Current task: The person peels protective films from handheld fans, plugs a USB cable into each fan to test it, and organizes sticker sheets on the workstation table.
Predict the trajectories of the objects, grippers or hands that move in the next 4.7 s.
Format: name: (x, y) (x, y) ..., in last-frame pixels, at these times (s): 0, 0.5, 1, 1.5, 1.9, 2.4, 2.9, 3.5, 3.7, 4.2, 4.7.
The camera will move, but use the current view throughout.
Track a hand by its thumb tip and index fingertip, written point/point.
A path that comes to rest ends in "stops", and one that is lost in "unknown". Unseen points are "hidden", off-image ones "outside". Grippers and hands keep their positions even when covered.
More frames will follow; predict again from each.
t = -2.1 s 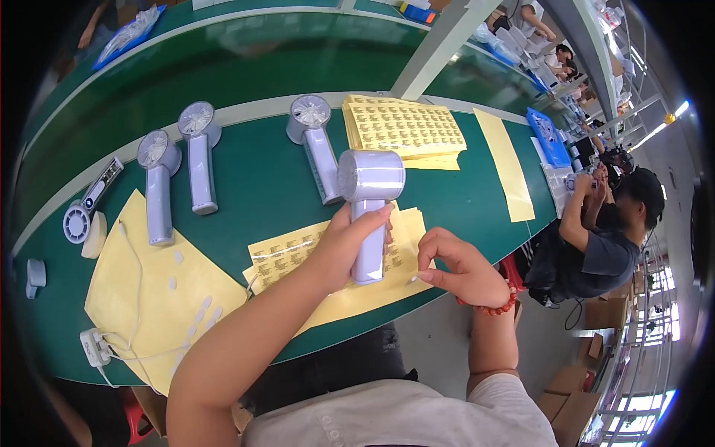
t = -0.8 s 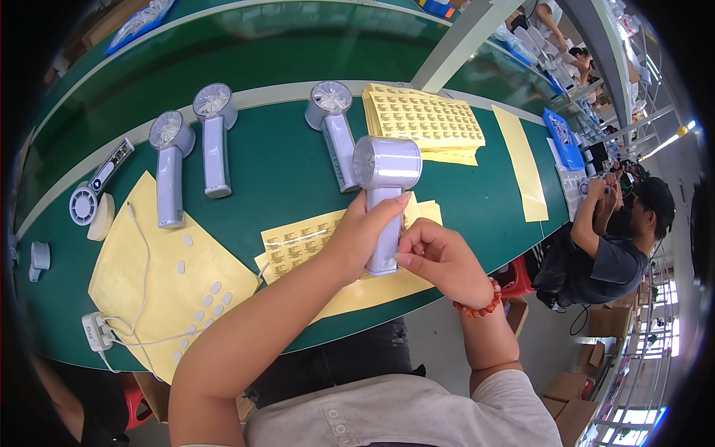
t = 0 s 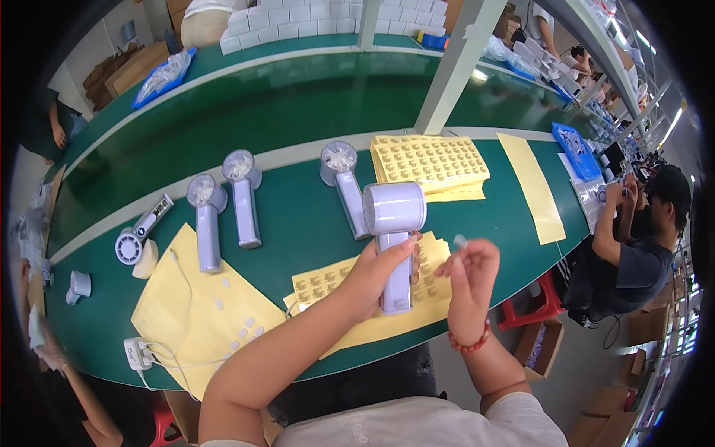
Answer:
lavender handheld fan: (394, 239) (384, 225) (288, 177) (300, 184) (300, 193) stops
lavender handheld fan: (346, 187) (346, 187) (349, 188) (366, 173) (358, 208) (383, 242) (387, 244) (389, 241) (390, 241) (386, 241) (378, 238)
small piece of protective film: (459, 240) hidden hidden hidden (440, 199) hidden hidden hidden hidden hidden hidden
left hand: (411, 240)/(417, 239) (377, 218)/(403, 220) (308, 178)/(284, 189) (318, 189)/(288, 192) (380, 203)/(381, 205) (397, 247)/(399, 236) (401, 242)/(404, 240) (405, 241)/(405, 233) (405, 243)/(406, 233) (404, 240)/(404, 232) (392, 229)/(396, 235)
right hand: (457, 262)/(466, 243) (404, 257)/(415, 209) (370, 240)/(413, 170) (385, 216)/(432, 163) (413, 264)/(452, 206) (418, 248)/(423, 245) (420, 250)/(422, 246) (408, 298)/(411, 291) (401, 297)/(405, 291) (398, 295)/(401, 287) (430, 267)/(435, 262)

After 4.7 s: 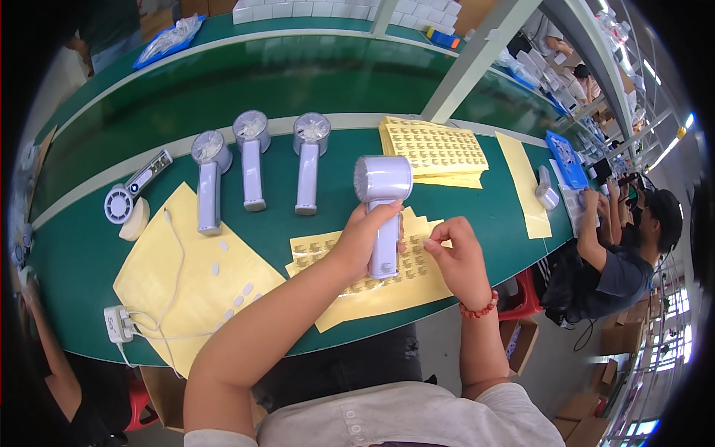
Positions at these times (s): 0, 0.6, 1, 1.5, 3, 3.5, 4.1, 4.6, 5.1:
lavender handheld fan: (383, 210) (362, 190) (354, 143) (362, 151) stops
white USB cable: (184, 336) hidden hidden hidden hidden hidden hidden (215, 330) (197, 302)
left hand: (399, 202)/(399, 210) (370, 186)/(373, 187) (357, 163)/(335, 136) (261, 147)/(247, 112) (211, 181)/(209, 165) (197, 177)/(201, 169) (202, 168)/(208, 163) (206, 165)/(211, 162) (199, 163)/(217, 158)
right hand: (429, 244)/(434, 240) (405, 238)/(410, 236) (408, 240)/(413, 235) (418, 241)/(427, 224) (267, 326)/(253, 311) (254, 314)/(244, 299) (270, 366)/(235, 333) (285, 353)/(255, 343) (304, 262)/(293, 257)

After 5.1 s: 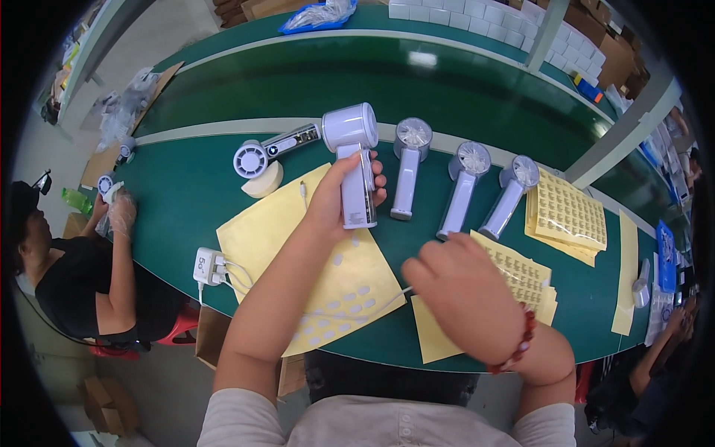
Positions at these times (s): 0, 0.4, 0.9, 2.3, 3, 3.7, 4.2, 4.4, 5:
lavender handheld fan: (354, 162) (350, 163) (361, 172) (375, 71) (385, 66) stops
lavender handheld fan: (409, 164) (409, 164) (409, 164) (409, 164) (409, 164) (385, 178) (409, 170) (427, 176) (380, 69)
white USB cable: (363, 316) (367, 320) (382, 317) (372, 333) (363, 335) (379, 306) (379, 324) (375, 326) (333, 361)
left hand: (355, 153)/(372, 153) (346, 148)/(366, 152) (350, 156)/(374, 156) (378, 65)/(380, 73) (406, 162)/(370, 160) (343, 173)/(375, 191) (365, 205)/(373, 196) (371, 203)/(380, 203) (378, 70)/(350, 73)
right hand: (431, 286)/(425, 279) (429, 310)/(412, 300) (382, 258)/(368, 271) (362, 286)/(347, 299) (348, 281)/(342, 302) (387, 252)/(372, 268) (378, 274)/(367, 293) (374, 283)/(365, 299) (323, 354)/(327, 369)

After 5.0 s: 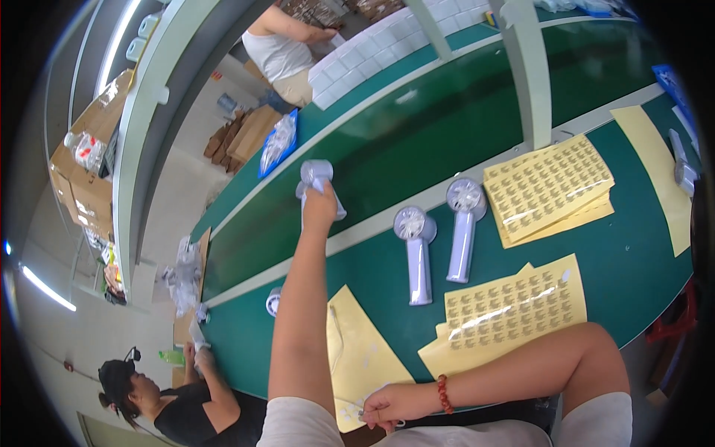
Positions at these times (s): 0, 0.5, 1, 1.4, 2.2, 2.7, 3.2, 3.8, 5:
lavender handheld fan: (417, 251) (417, 251) (353, 270) (309, 309) (301, 307) (344, 177) (344, 185) stops
lavender handheld fan: (465, 226) (465, 226) (465, 226) (465, 226) (465, 226) (465, 226) (465, 226) (339, 281) (302, 316)
white USB cable: (374, 420) (371, 408) (370, 392) (366, 383) (360, 392) (359, 415) (355, 407) (365, 380) (360, 381)
left hand: (329, 180)/(317, 192) (401, 220)/(382, 237) (344, 276)/(364, 278) (304, 318)/(339, 316) (292, 333)/(324, 325) (347, 179)/(343, 194) (409, 179)/(383, 199) (331, 285)/(363, 297) (299, 334)/(336, 333)
right hand: (360, 417)/(375, 427) (360, 402)/(375, 415) (362, 374)/(368, 387) (363, 354)/(367, 373) (351, 377)/(360, 397) (362, 420)/(374, 428) (362, 411)/(376, 419) (365, 370)/(369, 385) (360, 369)/(367, 391)

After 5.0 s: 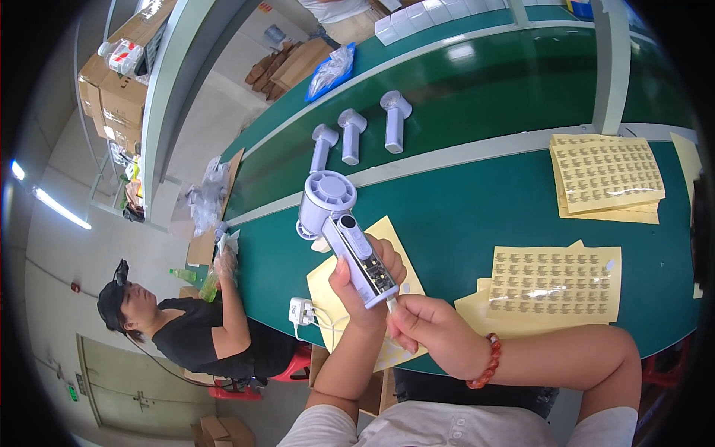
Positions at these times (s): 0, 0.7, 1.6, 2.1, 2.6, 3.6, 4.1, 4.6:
lavender handheld fan: (346, 236) (359, 215) (419, 100) (416, 113) (366, 136) stops
white USB charger with cables: (302, 311) (302, 311) (302, 311) (302, 311) (302, 311) (282, 312) (278, 294) (321, 284)
white USB cable: (392, 324) (392, 329) (393, 317) (376, 349) (346, 369) (319, 354) (340, 316) (400, 304)
left hand: (335, 258)/(374, 266) (347, 257)/(375, 257) (423, 116)/(403, 124) (412, 149)/(394, 158) (373, 337)/(364, 306) (282, 341)/(251, 321) (292, 313)/(264, 291) (330, 300)/(310, 276)
right hand: (395, 310)/(397, 337) (388, 313)/(395, 337) (391, 322)/(400, 332) (378, 355)/(397, 352) (419, 363)/(390, 345) (326, 347)/(311, 315) (384, 310)/(391, 307) (497, 297)/(483, 280)

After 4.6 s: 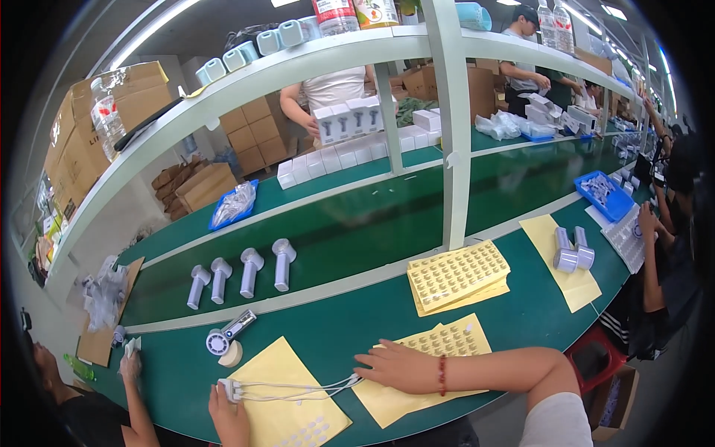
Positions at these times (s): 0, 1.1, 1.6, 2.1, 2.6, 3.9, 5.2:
white USB cable: (307, 393) (321, 366) stops
stack of yellow sticker sheets: (428, 363) (426, 375) (425, 380) (424, 391) (416, 382) (410, 383) (404, 386)
left hand: (240, 406)/(220, 384) (367, 390)/(355, 364) (392, 391)/(383, 348) (393, 406)/(386, 369) (384, 388)/(380, 374) (357, 399)/(359, 387) (351, 408)/(338, 377)
right hand: (384, 379)/(369, 369) (467, 391)/(458, 341) (460, 377)/(440, 342) (458, 391)/(433, 354) (456, 373)/(446, 354) (467, 380)/(467, 375) (478, 369)/(478, 351)

